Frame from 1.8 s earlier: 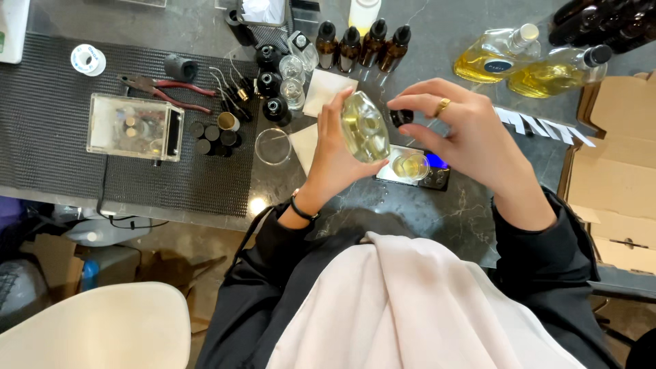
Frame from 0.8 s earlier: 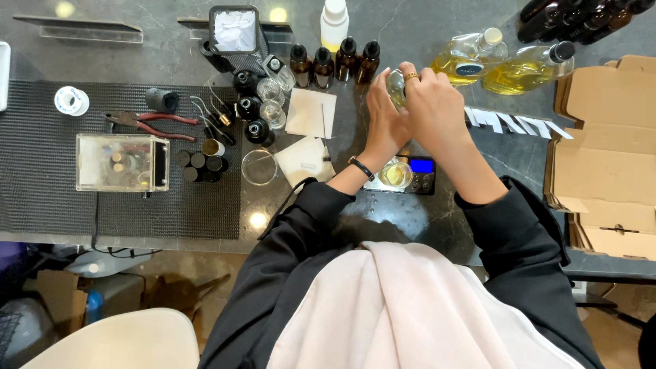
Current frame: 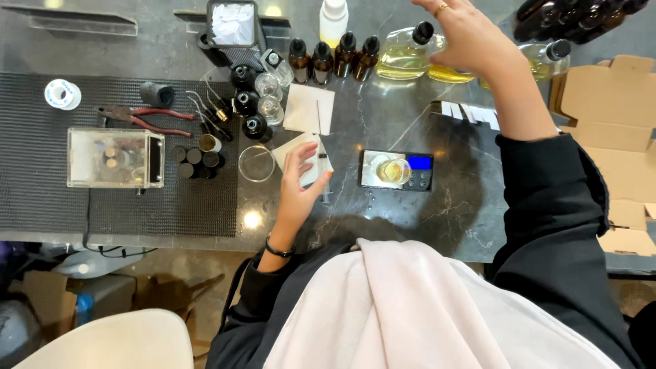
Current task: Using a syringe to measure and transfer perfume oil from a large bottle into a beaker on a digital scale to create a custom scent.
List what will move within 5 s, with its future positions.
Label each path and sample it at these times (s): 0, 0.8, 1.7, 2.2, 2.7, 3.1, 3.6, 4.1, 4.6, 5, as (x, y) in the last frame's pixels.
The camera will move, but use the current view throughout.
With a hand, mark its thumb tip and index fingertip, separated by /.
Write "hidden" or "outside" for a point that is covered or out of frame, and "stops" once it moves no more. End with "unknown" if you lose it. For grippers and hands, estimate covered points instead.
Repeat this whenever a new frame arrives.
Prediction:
labelled bottle of golden oil: (449, 70) (487, 54) (347, 238) (357, 228) (366, 221) (365, 219) stops
plastic syringe with long needle: (323, 164) (323, 164) (323, 164) (323, 164) (323, 164) (318, 167) (322, 165) (350, 197) (507, 220) (444, 215)
left hand: (326, 174)/(315, 147) (318, 185)/(310, 162) (364, 243)/(355, 207) (368, 239)/(363, 201) (343, 236)/(345, 194) (332, 187)/(313, 191) (324, 192)/(318, 195) (346, 220)/(358, 217) (350, 245)/(348, 199) (371, 237)/(367, 196)
right hand: (437, 58)/outside (509, 57)/(537, 29) (363, 241)/(362, 221) (370, 227)/(376, 224) (450, 191)/(451, 176) (445, 193)/(449, 179) (429, 188)/(435, 165) (344, 244)/(342, 250) (592, 240)/(580, 210) (473, 219)/(448, 194)

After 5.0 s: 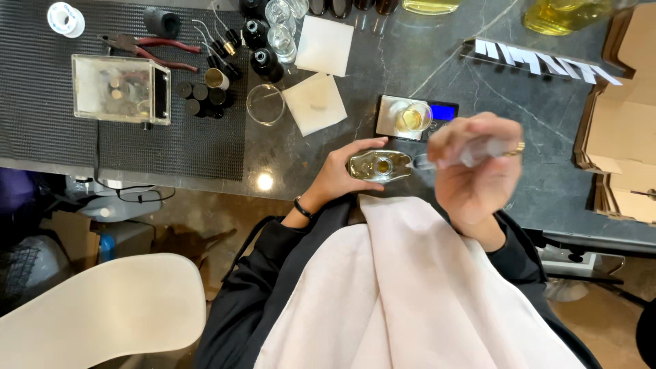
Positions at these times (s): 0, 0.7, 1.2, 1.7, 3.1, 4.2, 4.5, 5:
labelled bottle of golden oil: (379, 166) (401, 160) (395, 158) (361, 154) (374, 160) (390, 164) (396, 170) (397, 170)
plastic syringe with long needle: (466, 155) (493, 185) (560, 173) (490, 117) (562, 161) (508, 162) (484, 156) (468, 156)
left hand: (384, 189)/(383, 145) (397, 171)/(398, 134) (390, 167)/(389, 133) (370, 166)/(353, 135) (382, 177)/(369, 143) (398, 183)/(388, 145) (402, 188)/(393, 151) (402, 188)/(394, 150)
right hand: (500, 158)/(474, 131) (599, 220)/(534, 219) outside/(640, 212) (549, 102)/(518, 104) outside/(630, 193) (619, 182)/(562, 185) (580, 161)/(523, 165) (549, 160)/(483, 177)

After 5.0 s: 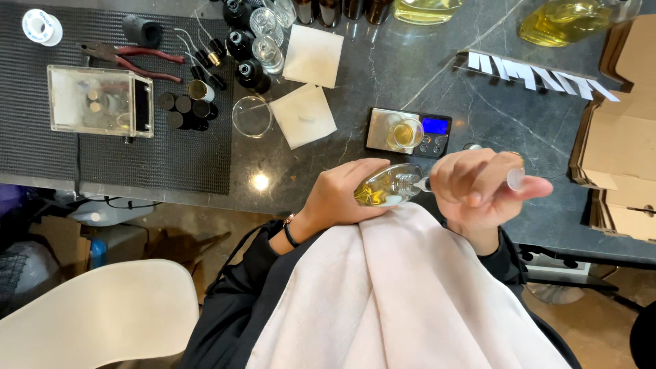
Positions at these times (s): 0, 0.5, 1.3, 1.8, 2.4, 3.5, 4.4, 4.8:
labelled bottle of golden oil: (388, 186) (365, 177) (375, 176) (393, 190) (364, 175) (396, 193) (362, 179) (379, 178)
plastic syringe with long needle: (461, 182) (534, 178) (521, 190) (465, 193) (523, 160) (467, 194) (495, 141) (538, 193)
left hand: (394, 203)/(386, 164) (373, 195)/(360, 160) (383, 195)/(371, 158) (398, 209)/(393, 169) (372, 193)/(359, 158) (404, 214)/(399, 172) (370, 197)/(357, 161) (387, 197)/(376, 158)
right hand: (549, 188)/(478, 201) outside/(570, 201) (653, 223)/(588, 219) (536, 202)/(468, 211) (635, 189)/(571, 175) (540, 200)/(479, 212) (568, 131)/(531, 135) outside/(610, 220)

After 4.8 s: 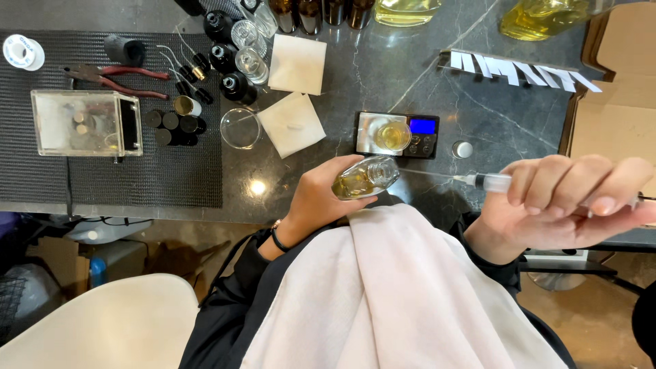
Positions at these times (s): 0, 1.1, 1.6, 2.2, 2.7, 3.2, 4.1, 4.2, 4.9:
labelled bottle of golden oil: (365, 178) (360, 183) (356, 182) (385, 191) (383, 192) (363, 185) (367, 184) (373, 183) (380, 187)
plastic syringe with long needle: (518, 186) (512, 158) (481, 140) (459, 185) (477, 189) (525, 164) (540, 157) (537, 172) (556, 187)
left hand: (374, 197)/(361, 159) (369, 202)/(355, 164) (366, 201)/(351, 164) (393, 211)/(385, 170) (391, 212)/(382, 174) (374, 205)/(360, 166) (376, 205)/(363, 166) (380, 205)/(368, 165) (388, 209)/(377, 167)
right hand: (650, 214)/(588, 208) (629, 187)/(568, 150) (581, 138)/(538, 131) (535, 182)/(488, 197) (580, 180)/(518, 198) (650, 193)/(600, 156) (652, 170)/(625, 174) (650, 184)/(630, 190) (655, 204)/(616, 213)

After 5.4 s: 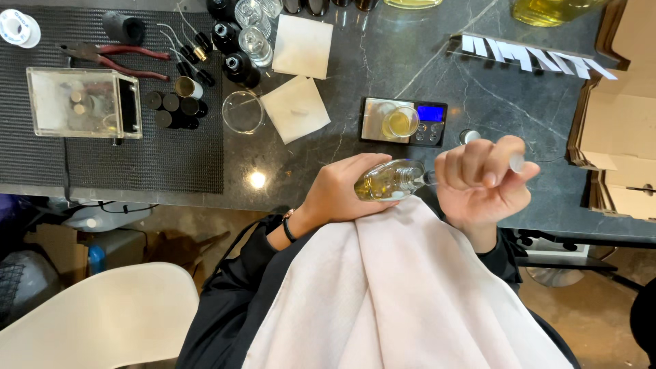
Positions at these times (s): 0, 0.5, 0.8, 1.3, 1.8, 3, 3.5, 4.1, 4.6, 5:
labelled bottle of golden oil: (390, 180) (390, 180) (385, 179) (362, 172) (362, 171) (395, 178) (387, 177) (358, 174) (364, 173) (387, 176)
plastic syringe with long needle: (463, 172) (483, 164) (545, 164) (508, 121) (508, 122) (481, 186) (555, 173) (503, 129) (535, 137) (528, 176)
left hand: (397, 201)/(388, 159) (398, 202)/(389, 158) (392, 202)/(383, 160) (371, 192)/(357, 153) (370, 191)/(356, 153) (390, 197)/(398, 151) (394, 202)/(385, 155) (368, 195)/(354, 158) (373, 194)/(360, 155) (394, 200)/(385, 158)
right hand: (531, 167)/(490, 181) (578, 147)/(533, 166) outside (603, 115)/(546, 107) (596, 107)/(564, 104) (574, 195)/(511, 209) outside/(655, 186) (594, 115)/(551, 124) outside/(612, 152) (653, 194)/(601, 195)

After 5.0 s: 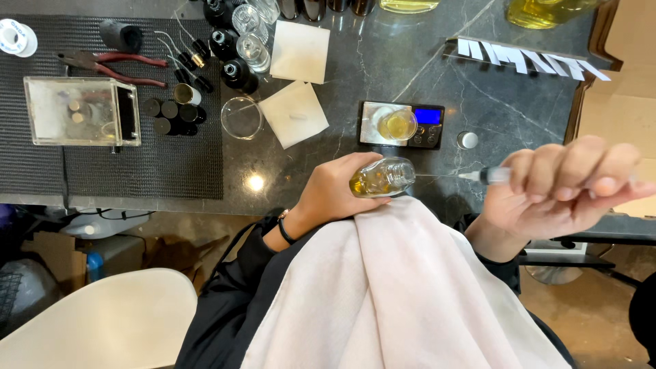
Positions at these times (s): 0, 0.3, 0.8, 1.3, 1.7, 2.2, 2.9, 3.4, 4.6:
labelled bottle of golden oil: (381, 177) (390, 184) (389, 187) (369, 178) (368, 182) (366, 181) (389, 184) (391, 186) (366, 182)
plastic syringe with long needle: (520, 175) (462, 181) (469, 180) (542, 157) (483, 134) (511, 125) (452, 171) (466, 174) (505, 132)
left hand: (389, 201)/(379, 159) (396, 207)/(390, 164) (395, 208)/(388, 167) (378, 199)/(366, 160) (376, 203)/(365, 164) (375, 203)/(362, 162) (395, 209)/(388, 165) (396, 209)/(391, 166) (374, 204)/(362, 164)
right hand: (640, 191)/(590, 193) (533, 178)/(489, 191) (551, 172)/(501, 187) outside/(601, 178) (563, 123)/(523, 126) (628, 137)/(590, 124) (514, 164)/(471, 182) (540, 161)/(488, 178) (609, 130)/(540, 131)

